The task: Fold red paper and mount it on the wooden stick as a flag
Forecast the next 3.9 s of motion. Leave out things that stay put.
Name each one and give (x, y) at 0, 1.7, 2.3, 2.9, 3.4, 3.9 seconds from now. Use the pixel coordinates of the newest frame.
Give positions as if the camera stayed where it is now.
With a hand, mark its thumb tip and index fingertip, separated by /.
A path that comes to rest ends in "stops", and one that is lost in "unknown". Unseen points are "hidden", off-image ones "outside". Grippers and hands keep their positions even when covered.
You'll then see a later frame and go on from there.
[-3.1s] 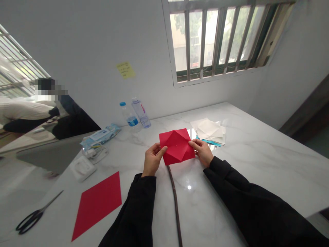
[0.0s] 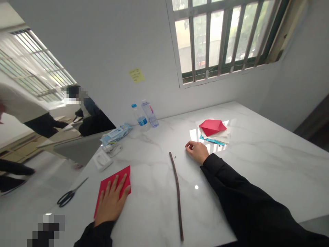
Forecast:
red paper square: (113, 188) (132, 149) (167, 150) (171, 151) (177, 139) (177, 142)
left hand: (126, 187)/(123, 177) (130, 147)/(132, 142) (163, 147)/(163, 147) (166, 148)/(165, 148) (166, 148)/(165, 146) (135, 108)/(133, 103)
right hand: (188, 148)/(187, 148) (187, 148)/(186, 148) (187, 140)/(183, 143) (182, 146)/(182, 146) (188, 142)/(189, 142) (188, 144)/(187, 145)

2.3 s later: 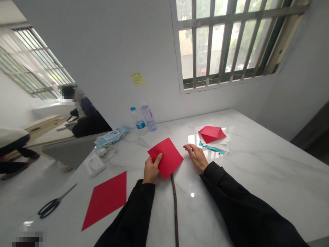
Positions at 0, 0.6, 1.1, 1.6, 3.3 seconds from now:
red paper square: (166, 157) (170, 158) (177, 146) (177, 149) (180, 154)
tall clear plastic bottle: (149, 117) (149, 117) (149, 117) (149, 117) outside
left hand: (162, 153)/(162, 153) (165, 154)/(164, 154) (165, 155)/(164, 152) (134, 112)/(133, 107) outside
right hand: (186, 146)/(183, 149) (181, 152)/(182, 153) (188, 148)/(189, 148) (187, 151)/(187, 151) (193, 153)/(196, 151)

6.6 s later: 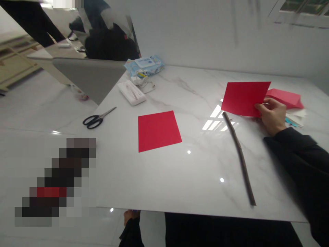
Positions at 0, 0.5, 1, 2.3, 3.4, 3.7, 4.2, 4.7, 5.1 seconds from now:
red paper square: (245, 99) (246, 93) (248, 87) (232, 93) (252, 98) (254, 94) (255, 91) (250, 100) (251, 102)

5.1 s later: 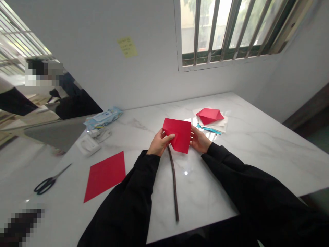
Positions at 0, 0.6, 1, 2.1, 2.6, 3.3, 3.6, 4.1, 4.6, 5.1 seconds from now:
red paper square: (177, 134) (176, 135) (177, 135) (178, 142) (180, 140) (167, 131) (170, 134) (152, 129) (144, 126) (177, 164)
wooden stick: (174, 178) (174, 178) (174, 178) (174, 178) (174, 178) (174, 178) (174, 178) (173, 180) (180, 161) (195, 143)
left hand: (175, 135)/(171, 127) (171, 133)/(166, 127) (172, 133)/(167, 127) (178, 136)/(173, 129) (179, 138)/(177, 132) (159, 128)/(157, 127) (161, 130)/(160, 127) (143, 127)/(141, 126) (135, 126)/(133, 125) (176, 155)/(176, 150)
right hand: (189, 125)/(184, 128) (191, 124)/(183, 129) (189, 126)/(183, 131) (179, 139)/(179, 140) (181, 137)/(180, 137) (177, 145)/(175, 148) (176, 152)/(174, 150) (171, 169)/(168, 164) (183, 162)/(176, 159) (184, 146)/(183, 147)

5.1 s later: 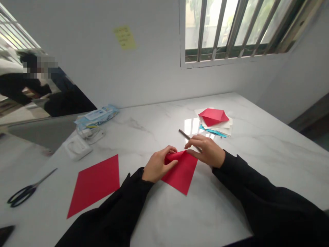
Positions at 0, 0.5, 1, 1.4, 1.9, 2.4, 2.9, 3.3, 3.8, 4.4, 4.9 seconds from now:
red paper square: (180, 171) (184, 196) (186, 179) (190, 157) (185, 167) (181, 162) (181, 160) (181, 160) (182, 160) (182, 158) (183, 157)
wooden stick: (199, 147) (206, 143) stops
left hand: (179, 160)/(179, 154) (178, 162)/(181, 155) (176, 159)/(174, 152) (180, 184)/(188, 162) (183, 188)/(186, 178) (183, 177)/(181, 175) (180, 177)/(184, 170) (179, 175)/(183, 162) (182, 174)/(186, 173) (180, 173)/(185, 174) (179, 173)/(185, 170)
right hand: (188, 150)/(186, 150) (183, 167)/(182, 159) (185, 162)/(185, 162) (188, 144)/(185, 145) (189, 145)/(193, 150) (186, 182)/(193, 177) (189, 177)/(189, 170) (194, 179)/(196, 177) (193, 177)/(188, 175) (194, 175)/(187, 172) (192, 174)/(188, 171)

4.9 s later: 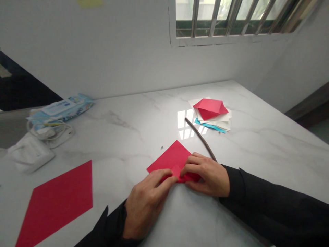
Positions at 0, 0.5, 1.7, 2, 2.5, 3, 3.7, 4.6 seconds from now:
red paper square: (176, 162) (176, 163) (180, 176) (181, 185) (177, 189) stops
left hand: (170, 184)/(179, 180) (171, 185)/(178, 184) (162, 182)/(169, 184) (167, 187)/(168, 186) (166, 181)/(171, 182) (166, 181)/(173, 181) (168, 182)/(174, 181) (171, 184)/(176, 181)
right hand: (187, 183)/(181, 179) (187, 186)/(182, 180) (199, 157)/(186, 160) (199, 163)/(185, 171) (194, 187)/(188, 193) (195, 206)/(188, 204) (187, 193)/(190, 189) (184, 187)/(183, 180)

